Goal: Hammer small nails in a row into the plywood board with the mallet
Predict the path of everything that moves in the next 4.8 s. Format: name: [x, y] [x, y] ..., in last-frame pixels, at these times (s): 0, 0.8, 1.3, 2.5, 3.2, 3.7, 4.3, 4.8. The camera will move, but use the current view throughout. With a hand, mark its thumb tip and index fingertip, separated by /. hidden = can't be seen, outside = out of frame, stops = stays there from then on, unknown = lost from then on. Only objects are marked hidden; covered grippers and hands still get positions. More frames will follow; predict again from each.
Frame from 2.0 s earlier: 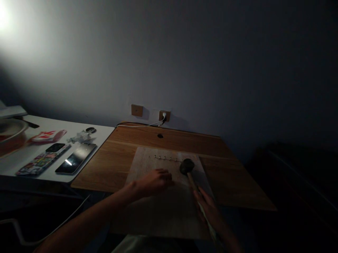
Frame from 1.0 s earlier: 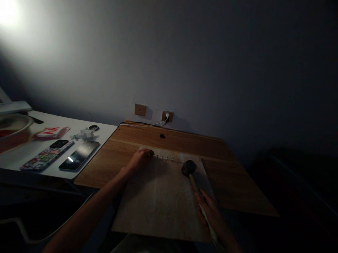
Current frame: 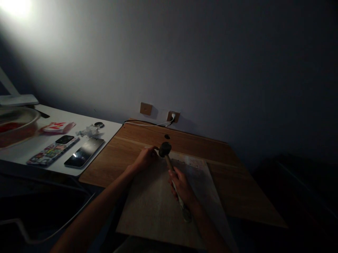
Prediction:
mallet with dark head and pale handle: [172, 170] [173, 173] hidden [186, 195] stops
plywood board: [172, 195] [172, 195] [172, 195] [174, 192] [225, 186] [227, 185] [202, 185] [168, 189]
left hand: [154, 158]/[159, 151] [154, 158]/[158, 150] [154, 158]/[158, 151] [138, 192]/[142, 181] [200, 195]/[204, 188] [206, 193]/[207, 186] [172, 183]/[176, 183] [135, 179]/[139, 174]

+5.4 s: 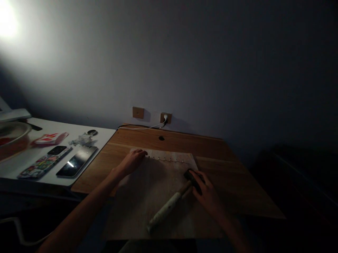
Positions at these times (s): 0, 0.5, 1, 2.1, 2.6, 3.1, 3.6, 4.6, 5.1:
small metal nail: [183, 162] [183, 161] [189, 153] hidden hidden hidden hidden hidden hidden
left hand: [142, 157]/[147, 157] [147, 150]/[148, 151] [149, 158]/[149, 157] [151, 154]/[149, 156] [153, 160]/[153, 161] [151, 148]/[150, 153] [157, 160]/[159, 161] [161, 156]/[166, 163] [164, 159]/[162, 166]
right hand: [196, 186]/[189, 171] [184, 160]/[183, 159] [189, 149]/[189, 151] [175, 155]/[176, 156] [172, 150]/[175, 156] [172, 150]/[172, 154] [165, 159]/[164, 160] [156, 164]/[152, 165] [161, 158]/[154, 154]

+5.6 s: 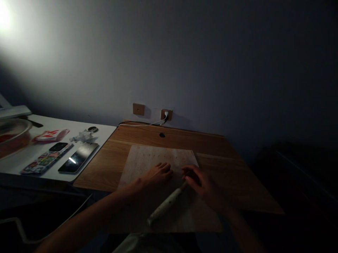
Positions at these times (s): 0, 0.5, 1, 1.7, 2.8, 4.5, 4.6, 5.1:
plywood board: [162, 186] [163, 186] [153, 182] [131, 174] [172, 192] [167, 191] stops
left hand: [170, 177]/[170, 177] [146, 199]/[151, 195] [124, 191]/[129, 184] [98, 175]/[97, 174] [140, 187]/[144, 182] [191, 163]/[196, 161] stops
right hand: [186, 176]/[181, 171] [213, 202]/[210, 196] [194, 197]/[193, 191] [167, 195]/[165, 187] [212, 204]/[210, 202] unknown

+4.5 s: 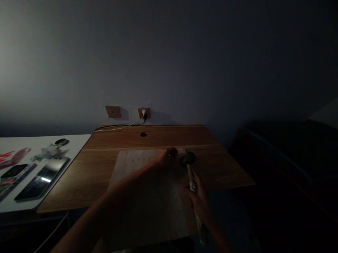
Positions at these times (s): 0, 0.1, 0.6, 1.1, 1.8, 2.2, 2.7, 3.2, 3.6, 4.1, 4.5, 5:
mallet with dark head and pale handle: hidden hidden hidden hidden [183, 172] [181, 172] [183, 177] [180, 175] [185, 178] stops
left hand: [173, 158]/[177, 155] [173, 158]/[178, 155] [172, 159]/[177, 157] [173, 159]/[177, 154] [173, 159]/[177, 154] [174, 159]/[178, 153] [173, 160]/[177, 153] [174, 159]/[177, 153] [171, 161]/[174, 155] [162, 178]/[162, 179] [165, 158]/[169, 157] [164, 158]/[169, 158]

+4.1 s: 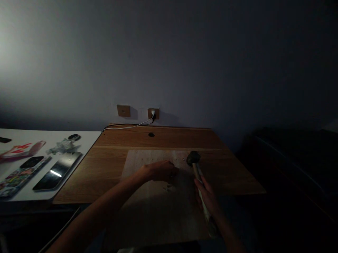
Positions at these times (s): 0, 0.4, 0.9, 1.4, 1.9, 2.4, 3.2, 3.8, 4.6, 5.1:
mallet with dark head and pale handle: [199, 181] [199, 181] [199, 181] [199, 180] [188, 176] [197, 187] [200, 191] [200, 190] [200, 189] [184, 175]
left hand: [170, 179]/[171, 180] [173, 158]/[177, 158] [172, 159]/[177, 159] [173, 159]/[178, 156] [174, 159]/[178, 152] [173, 173]/[180, 169] [174, 187]/[173, 188] [168, 158]/[173, 157] [168, 160]/[172, 159] [169, 159]/[172, 154]

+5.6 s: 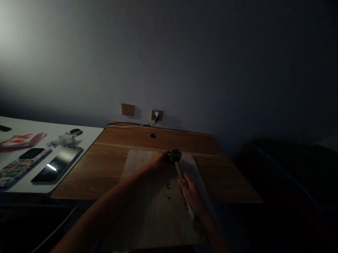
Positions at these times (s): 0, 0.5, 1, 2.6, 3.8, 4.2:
mallet with dark head and pale handle: [183, 179] [190, 191] [191, 192] [180, 178] [190, 192] [190, 192]
left hand: [169, 162]/[172, 157] [168, 176]/[170, 173] [167, 182]/[168, 181] [162, 161]/[165, 159] [163, 179]/[163, 179] [155, 164]/[158, 166]
right hand: [177, 178]/[177, 180] [188, 191]/[188, 187] [188, 193]/[189, 188] [175, 177]/[174, 179] [187, 193]/[187, 188] [187, 193]/[187, 188]

